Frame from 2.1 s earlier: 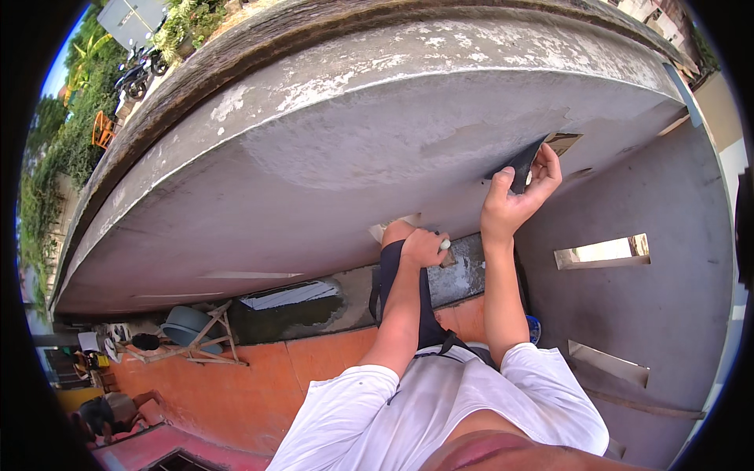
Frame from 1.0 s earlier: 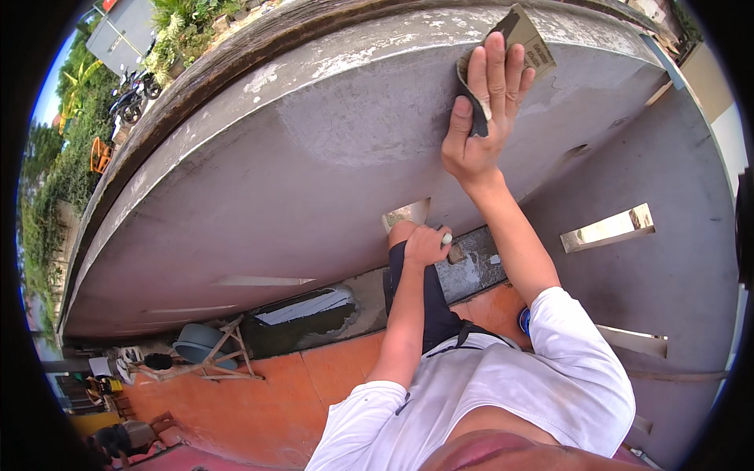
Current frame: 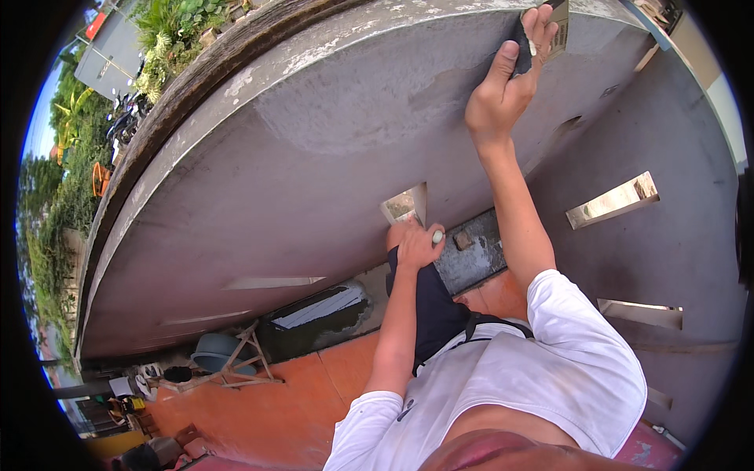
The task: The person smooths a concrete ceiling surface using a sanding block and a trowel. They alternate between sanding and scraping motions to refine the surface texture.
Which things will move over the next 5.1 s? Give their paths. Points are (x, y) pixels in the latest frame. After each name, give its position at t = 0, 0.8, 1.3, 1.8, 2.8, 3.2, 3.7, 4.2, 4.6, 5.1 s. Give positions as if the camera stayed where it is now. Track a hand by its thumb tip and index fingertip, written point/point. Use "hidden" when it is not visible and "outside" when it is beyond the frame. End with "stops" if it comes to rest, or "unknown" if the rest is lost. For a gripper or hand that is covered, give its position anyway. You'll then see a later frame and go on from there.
sandpaper sheet, black with tan printed back: (537, 38) (354, 99) (331, 120) (349, 120) (541, 77) (389, 129) (572, 70) (570, 65) (571, 62) (598, 62)
scraper with pale green handle: (437, 237) (419, 248) (403, 260) (404, 269) (419, 264) (433, 257) (414, 246) (413, 248) (421, 248) (422, 244)
left hand: (442, 238)/(440, 230) (425, 248)/(419, 240) (409, 258)/(405, 252) (411, 266)/(407, 260) (427, 262)/(424, 255) (442, 258)/(436, 250) (423, 244)/(421, 239) (423, 246)/(421, 240) (431, 247)/(428, 241) (430, 243)/(427, 238)
right hand: (510, 42)/(532, 6) (334, 141)/(296, 113) (324, 164)/(281, 140) (327, 167)/(298, 136) (514, 86)/(528, 58) (377, 159)/(354, 135) (549, 69)/(564, 46) (540, 68)/(555, 42) (550, 64)/(561, 41) (590, 61)/(591, 46)

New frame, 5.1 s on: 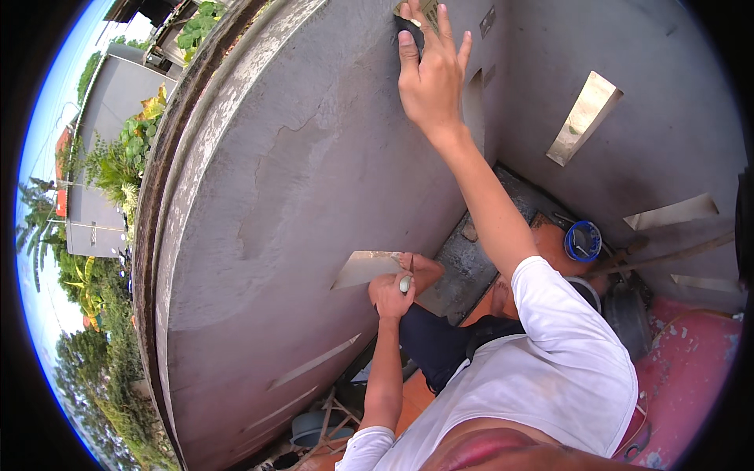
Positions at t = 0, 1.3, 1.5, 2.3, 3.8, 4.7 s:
sandpaper sheet, black with tan printed back: (416, 21) (391, 44) (424, 26) (355, 71) (285, 199) (264, 147)
scraper with pale green handle: (405, 283) (401, 283) (406, 280) (411, 274) (404, 258) (408, 254)
left hand: (411, 278)/(408, 275) (408, 279)/(404, 274) (413, 277)/(409, 271) (418, 271)/(414, 267) (413, 252)/(407, 244) (420, 255)/(414, 250)
right hand: (401, 32)/(399, 9) (387, 57)/(389, 30) (411, 26)/(419, 1) (340, 114)/(317, 74) (297, 220)/(263, 214) (290, 145)/(272, 84)

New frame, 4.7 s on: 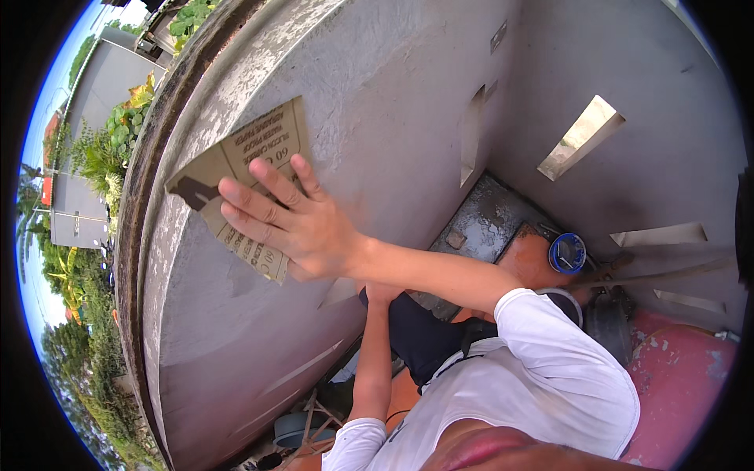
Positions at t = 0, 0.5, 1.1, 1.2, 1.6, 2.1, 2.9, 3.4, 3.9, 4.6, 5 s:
sandpaper sheet, black with tan printed back: (250, 179) (292, 128) (277, 287) (322, 290) (527, 248) (524, 285) (436, 327) (343, 310) (200, 329) (219, 319) (234, 320)
scraper with pale green handle: (394, 265) (396, 262) (414, 270) (417, 271) (432, 277) (459, 299) (411, 343) (348, 340) (250, 344) (257, 338) (274, 341)
left hand: (406, 267)/(401, 261) (401, 261)/(397, 256) (406, 254)/(394, 248) (406, 254)/(396, 244) (445, 269)/(441, 263) (484, 293)/(482, 280) (426, 333)/(420, 320) (345, 325)/(350, 323) (223, 329)/(250, 324) (239, 319)/(262, 321) (253, 322)/(279, 320)
right hand: (278, 172)/(259, 107) (282, 192)/(260, 146) (316, 283)/(270, 291) (360, 289)/(326, 286) (559, 242)/(537, 234) (555, 278)/(535, 271) (443, 330)/(430, 314) (333, 314)/(331, 303) (177, 338)/(163, 344) (199, 329)/(197, 340) (213, 332)/(216, 336)

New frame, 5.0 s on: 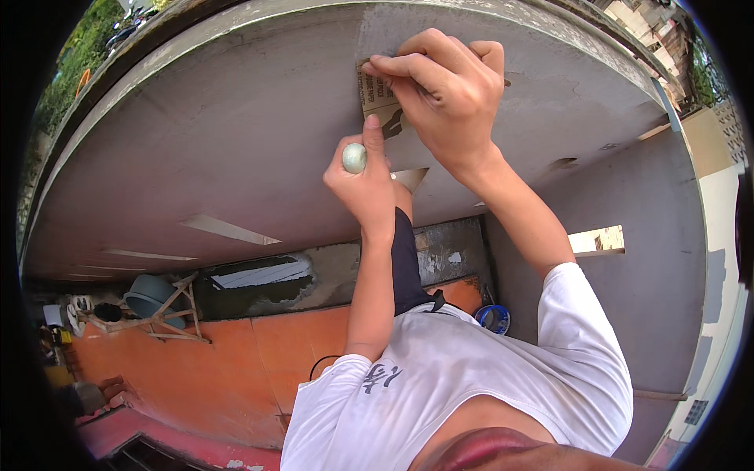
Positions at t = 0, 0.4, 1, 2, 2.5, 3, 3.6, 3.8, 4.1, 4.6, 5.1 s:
sandpaper sheet, black with tan printed back: (383, 97) (460, 130) (400, 130) (396, 138) (531, 168) (495, 204) (460, 117) (457, 43) (433, 99) (427, 102) (421, 68)
scraper with pale green handle: (353, 158) (419, 162) (380, 184) (373, 188) (489, 186) (458, 214) (204, 194) (236, 164) (248, 160) stops
left hand: (372, 121)/(380, 146) (438, 137)/(434, 155) (397, 151)/(402, 170) (386, 154)/(393, 170) (508, 168)/(499, 169) (481, 212)/(469, 214) (208, 155)/(205, 158) (232, 134)/(224, 140) (237, 131)/(231, 139) stops
right hand: (380, 76)/(390, 81) (471, 110)/(477, 108) (404, 111)/(423, 116) (403, 109)/(416, 113) (528, 139)/(538, 138) (470, 224)/(488, 190) (437, 135)/(439, 123) (417, 74)/(417, 57) (405, 112)/(402, 98) (396, 112)/(394, 102) (386, 82)/(394, 86)

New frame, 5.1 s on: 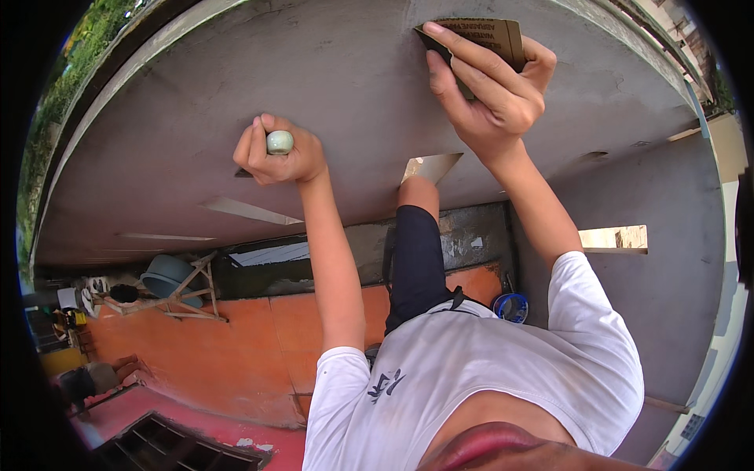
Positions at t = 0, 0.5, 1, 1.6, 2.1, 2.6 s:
sandpaper sheet, black with tan printed back: (474, 49) (501, 21) (506, 40) (505, 20) (463, 44) (575, 69)
right hand: (434, 62)/(443, 66) (435, 17)/(450, 19) (445, 64)/(461, 17) (451, 3)/(490, 40) (423, 29)/(444, 47) (563, 38)/(554, 70)

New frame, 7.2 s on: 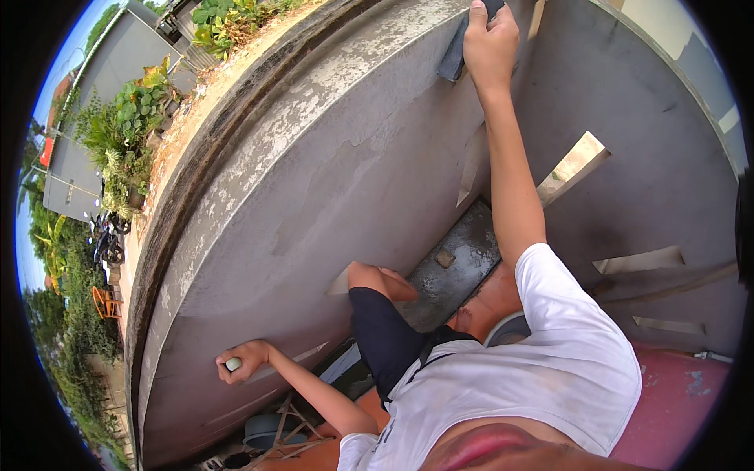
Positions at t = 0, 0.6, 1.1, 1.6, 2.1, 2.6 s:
sandpaper sheet, black with tan printed back: (464, 40) (393, 91) (407, 87) (414, 81) (468, 54) (471, 50)
right hand: (466, 4)/(465, 17) (407, 49)/(404, 60) (412, 43)/(416, 52) (423, 32)/(430, 33) (483, 22)/(469, 14) (454, 40)/(462, 26)

